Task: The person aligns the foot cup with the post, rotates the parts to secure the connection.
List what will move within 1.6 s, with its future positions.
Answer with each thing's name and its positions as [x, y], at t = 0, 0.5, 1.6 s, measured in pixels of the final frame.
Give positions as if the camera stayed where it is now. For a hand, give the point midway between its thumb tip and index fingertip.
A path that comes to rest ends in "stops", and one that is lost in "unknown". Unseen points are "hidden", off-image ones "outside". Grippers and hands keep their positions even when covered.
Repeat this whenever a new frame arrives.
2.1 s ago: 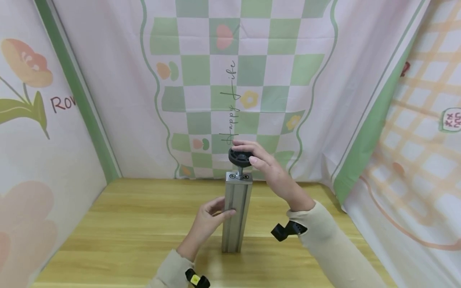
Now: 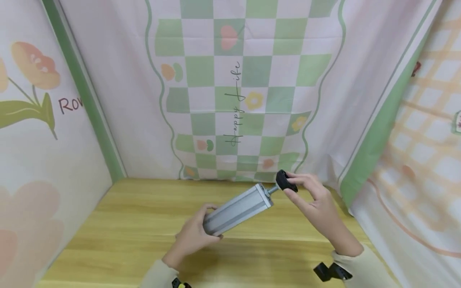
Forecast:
aluminum post with black foot cup: [241, 209] [227, 221] hidden
left hand: [231, 223] [219, 227] unknown
right hand: [295, 187] [294, 214] unknown

